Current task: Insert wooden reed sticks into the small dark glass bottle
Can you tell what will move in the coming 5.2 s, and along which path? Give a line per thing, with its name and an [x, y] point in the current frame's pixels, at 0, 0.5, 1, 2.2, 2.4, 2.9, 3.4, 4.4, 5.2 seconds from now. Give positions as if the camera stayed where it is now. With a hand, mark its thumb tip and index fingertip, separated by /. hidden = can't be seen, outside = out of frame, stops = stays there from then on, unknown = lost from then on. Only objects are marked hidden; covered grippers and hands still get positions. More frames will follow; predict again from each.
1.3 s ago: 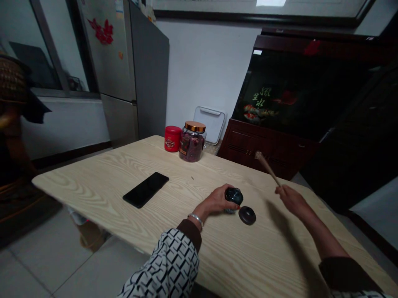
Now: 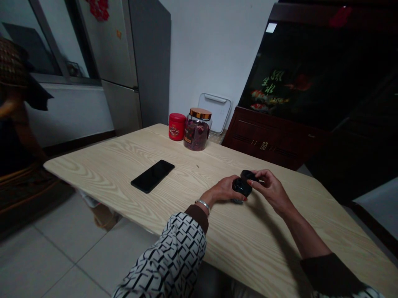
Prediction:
left hand: [247, 201]/[245, 184] [246, 201]/[246, 184] [248, 201]/[246, 184] [247, 199]/[247, 183] [247, 201]/[246, 182] [241, 182]/[230, 187] [279, 83]/[258, 131] [254, 193]/[248, 180] [252, 193]/[245, 178]
right hand: [251, 180]/[256, 176] [244, 175]/[250, 168] [271, 163]/[268, 164] [250, 183]/[245, 173] [249, 182]/[245, 173] [272, 178]/[269, 194] outside/[380, 156] [241, 171]/[251, 169] [249, 183]/[239, 160]

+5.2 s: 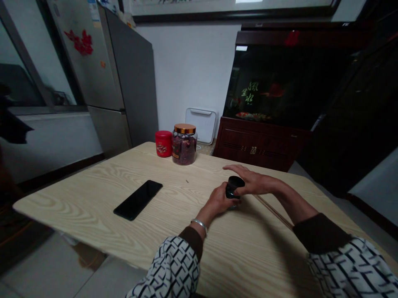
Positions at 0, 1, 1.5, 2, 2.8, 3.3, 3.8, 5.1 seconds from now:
round dark lid: [236, 181] [238, 177] [249, 211] [240, 221] stops
wooden reed stick: hidden hidden hidden hidden [260, 201] [268, 154] [263, 152] [242, 160]
right hand: [234, 193]/[223, 171] [238, 185]/[232, 176] [250, 212]/[256, 204] [267, 202]/[266, 200] [263, 199]/[262, 202] [260, 161]/[262, 162] [255, 161]/[257, 161] [258, 199]/[258, 199]

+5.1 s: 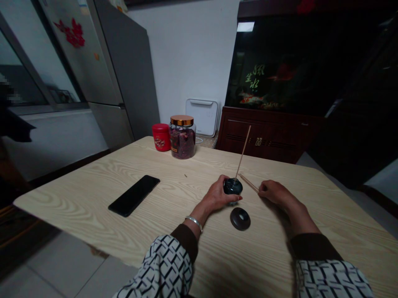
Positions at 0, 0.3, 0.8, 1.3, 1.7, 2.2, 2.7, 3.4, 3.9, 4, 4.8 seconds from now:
wooden reed stick: hidden hidden [258, 193] [280, 152] [268, 150] [242, 155] hidden hidden hidden hidden hidden
wooden reed stick: hidden hidden hidden hidden hidden hidden hidden [258, 194] [265, 172] [277, 155] [248, 153]
right hand: [261, 193]/[261, 193] [262, 192]/[261, 194] [259, 194]/[259, 194] [279, 153]/[281, 148] [263, 154]/[265, 149] [251, 168]/[251, 171] [261, 195]/[261, 194] [260, 194]/[260, 194] [264, 173]/[266, 176] [275, 158]/[276, 160] [241, 167]/[244, 169]

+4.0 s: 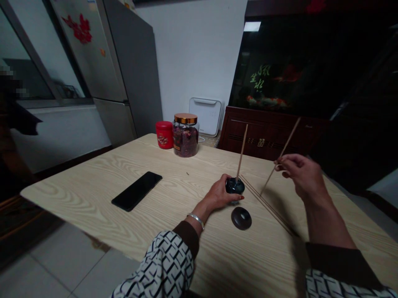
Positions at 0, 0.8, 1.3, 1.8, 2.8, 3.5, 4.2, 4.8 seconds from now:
wooden reed stick: [280, 156] [251, 153] [251, 153] [251, 153] hidden hidden hidden hidden
wooden reed stick: hidden hidden hidden [258, 196] [250, 153] hidden hidden hidden
wooden reed stick: hidden hidden hidden hidden hidden [256, 197] [268, 173] [282, 144]
right hand: [279, 159]/[280, 161] [244, 166]/[247, 169] [260, 197]/[259, 195] [259, 195]/[262, 196] [243, 166]/[246, 169] [258, 198]/[257, 198] unknown

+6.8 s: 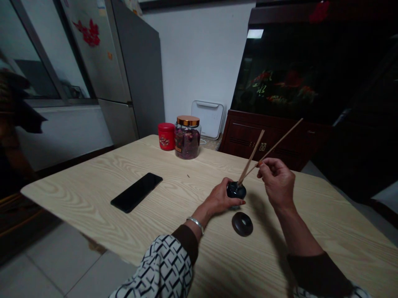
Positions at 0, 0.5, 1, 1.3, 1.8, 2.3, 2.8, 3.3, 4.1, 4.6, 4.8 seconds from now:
small dark glass bottle: [236, 193] [236, 193] [236, 190] [238, 182] [239, 178] [239, 178] [239, 178] [237, 178] [236, 191] stops
round dark lid: [242, 223] [242, 223] [242, 223] [242, 223] [242, 223] [242, 223] [242, 223] [242, 223] [242, 223] [241, 222] [254, 210]
bunch of wooden reed sticks: hidden hidden [244, 155] [249, 149] [249, 145] [249, 145] [249, 145] [249, 145] [274, 201] [276, 212] [276, 212]
wooden reed stick: [272, 150] [253, 158] hidden hidden hidden hidden hidden hidden hidden hidden hidden
left hand: [246, 204]/[235, 185] [245, 204]/[235, 186] [244, 209]/[233, 179] [238, 199]/[228, 176] [234, 188]/[234, 168] [224, 137]/[218, 95] [227, 166]/[228, 147] [236, 190]/[228, 170] [243, 200]/[238, 182] stops
right hand: [260, 163]/[261, 164] [245, 174]/[247, 176] [235, 195]/[235, 185] [235, 180]/[239, 174] [266, 179]/[264, 163] outside [298, 171]/[285, 153] [230, 174]/[235, 168] [278, 202]/[282, 209] [243, 232]/[238, 212] [248, 218]/[244, 198]

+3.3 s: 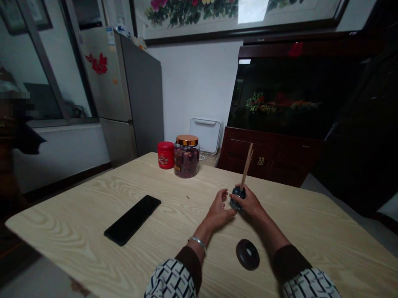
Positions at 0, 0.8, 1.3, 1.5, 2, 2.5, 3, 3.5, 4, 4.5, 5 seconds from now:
small dark glass bottle: [238, 199] [237, 214] [236, 212] [238, 214] [236, 212] [237, 213] [236, 212] [236, 213] [235, 213] [236, 215] [249, 235]
round dark lid: [248, 254] [248, 254] [245, 251] [259, 237] [241, 194] [242, 197] [242, 199] [241, 200] [240, 200] [242, 202] [254, 213]
bunch of wooden reed sticks: [247, 166] [278, 223] [281, 237] stops
left hand: [237, 212]/[228, 190] [246, 225]/[240, 203] [245, 225]/[240, 203] [245, 225]/[240, 203] [245, 225]/[240, 204] [244, 225]/[240, 203] [244, 224]/[240, 202] [245, 225]/[240, 203] [244, 225]/[241, 205] [243, 229]/[237, 199] [239, 201]/[223, 218]
right hand: [231, 194]/[235, 187] [282, 225]/[287, 232] [249, 265]/[242, 238] [253, 247]/[247, 223] [240, 199]/[249, 196] [239, 204]/[238, 193] [242, 190]/[240, 180] [243, 205]/[239, 186] [237, 206]/[238, 196] [237, 206]/[237, 192] [293, 197]/[292, 227]

